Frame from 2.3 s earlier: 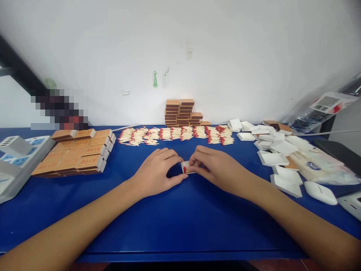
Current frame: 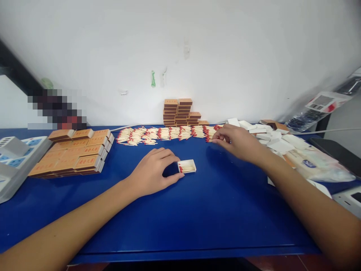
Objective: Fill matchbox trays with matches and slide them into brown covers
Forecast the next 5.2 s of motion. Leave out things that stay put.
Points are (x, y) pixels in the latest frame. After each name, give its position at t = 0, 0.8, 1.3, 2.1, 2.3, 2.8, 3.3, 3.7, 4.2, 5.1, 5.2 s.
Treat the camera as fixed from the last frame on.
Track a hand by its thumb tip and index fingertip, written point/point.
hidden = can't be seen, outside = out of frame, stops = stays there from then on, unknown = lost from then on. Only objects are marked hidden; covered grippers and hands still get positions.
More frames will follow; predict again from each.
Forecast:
red-tipped match: hidden hidden hidden hidden hidden (211, 142) (212, 143) (210, 143) (185, 166) hidden hidden
right hand: (211, 141)/(213, 143) (210, 143)/(216, 145) (208, 143)/(212, 147) (197, 154)/(198, 156) (211, 142)/(212, 144) (213, 142)/(216, 144) (211, 143)/(211, 144) (209, 142)/(212, 144) (187, 165)/(188, 168) (215, 138)/(216, 140) (214, 138)/(216, 140)

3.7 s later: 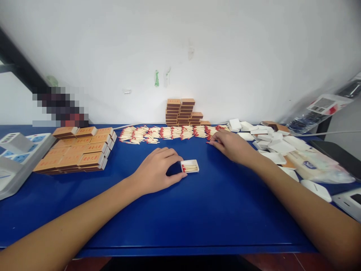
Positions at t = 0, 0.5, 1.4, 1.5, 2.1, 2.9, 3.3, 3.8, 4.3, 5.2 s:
red-tipped match: (211, 143) (187, 165) hidden hidden hidden hidden hidden hidden hidden hidden
red-tipped match: hidden hidden hidden (216, 139) (197, 148) hidden hidden hidden hidden hidden
red-tipped match: hidden hidden hidden hidden hidden hidden (212, 142) (186, 161) hidden hidden
red-tipped match: hidden hidden hidden hidden hidden hidden hidden hidden (213, 138) (186, 161)
right hand: (211, 142)/(213, 145) (189, 164)/(190, 167) (216, 138)/(217, 140) (216, 138)/(217, 141) (200, 148)/(202, 149) (216, 140)/(215, 142) (213, 141)/(217, 144) (191, 159)/(191, 163) (214, 139)/(213, 140) (189, 158)/(189, 164)

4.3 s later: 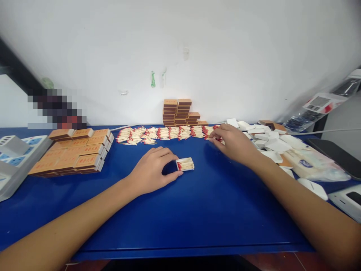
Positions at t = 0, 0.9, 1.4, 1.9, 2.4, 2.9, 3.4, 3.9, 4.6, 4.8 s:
red-tipped match: (210, 139) (183, 161) hidden hidden hidden hidden hidden hidden hidden hidden
red-tipped match: hidden hidden (212, 138) (205, 142) hidden hidden hidden hidden hidden hidden
red-tipped match: hidden hidden hidden hidden hidden (207, 142) (184, 161) hidden hidden hidden
right hand: (211, 139)/(210, 140) (186, 159)/(186, 164) (212, 137)/(212, 140) (205, 142)/(207, 143) (191, 155)/(189, 157) (211, 141)/(213, 145) (189, 159)/(189, 164) (214, 139)/(214, 141) (212, 139)/(212, 141) (209, 140)/(206, 141)

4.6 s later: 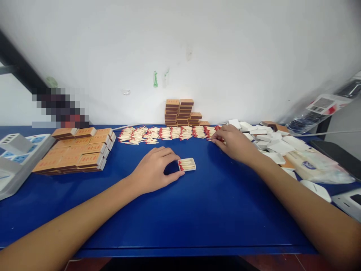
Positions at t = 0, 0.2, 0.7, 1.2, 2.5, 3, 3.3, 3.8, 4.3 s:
red-tipped match: hidden hidden hidden hidden (230, 144) (223, 145) (204, 152) (188, 164) hidden
right hand: (214, 139)/(213, 141) (210, 140)/(208, 141) (211, 141)/(212, 145) (208, 144)/(210, 144) (228, 143)/(231, 144) (221, 145)/(226, 147) (203, 153)/(208, 157) (190, 164)/(193, 167) (226, 148)/(232, 148)

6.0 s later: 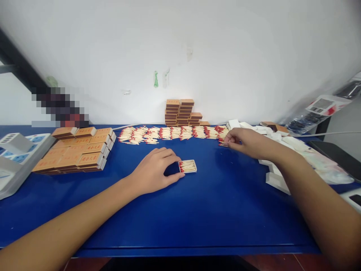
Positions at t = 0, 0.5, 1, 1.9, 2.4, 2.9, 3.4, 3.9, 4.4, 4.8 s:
red-tipped match: (223, 145) (188, 166) hidden hidden hidden hidden hidden hidden hidden hidden
right hand: (223, 144)/(228, 146) (192, 167)/(194, 170) (190, 167)/(192, 169) (188, 165)/(190, 167) (189, 165)/(190, 167) (189, 164)/(185, 166) (192, 165)/(182, 169) (190, 169)/(190, 171) (192, 167)/(187, 173) (190, 166)/(188, 168)

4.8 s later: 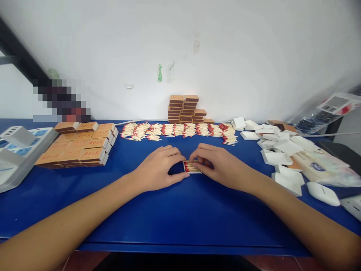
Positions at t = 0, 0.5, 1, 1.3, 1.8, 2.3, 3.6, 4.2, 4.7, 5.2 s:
white matchbox tray: (192, 168) (191, 166) (188, 161) (185, 160) (181, 149) (179, 144) hidden hidden hidden hidden
brown matchbox cover: (208, 120) (208, 120) (208, 120) (205, 119) (210, 122) (192, 139) (170, 141) (102, 123) (98, 123) (95, 121)
left hand: (189, 174)/(187, 165) (187, 173)/(186, 164) (184, 169)/(183, 160) (181, 167)/(180, 158) (178, 156)/(175, 149) (176, 152)/(173, 145) (163, 147)/(165, 135) (101, 126)/(99, 120) (109, 119)/(104, 113) (178, 155)/(178, 154)
right hand: (193, 164)/(191, 165) (234, 127)/(234, 131) (218, 119)/(220, 126) (207, 120)/(213, 123) (213, 120)/(219, 129) (194, 138)/(204, 147) (198, 139)/(191, 143) (195, 142)/(198, 153) (195, 142)/(198, 153) (220, 125)/(221, 131)

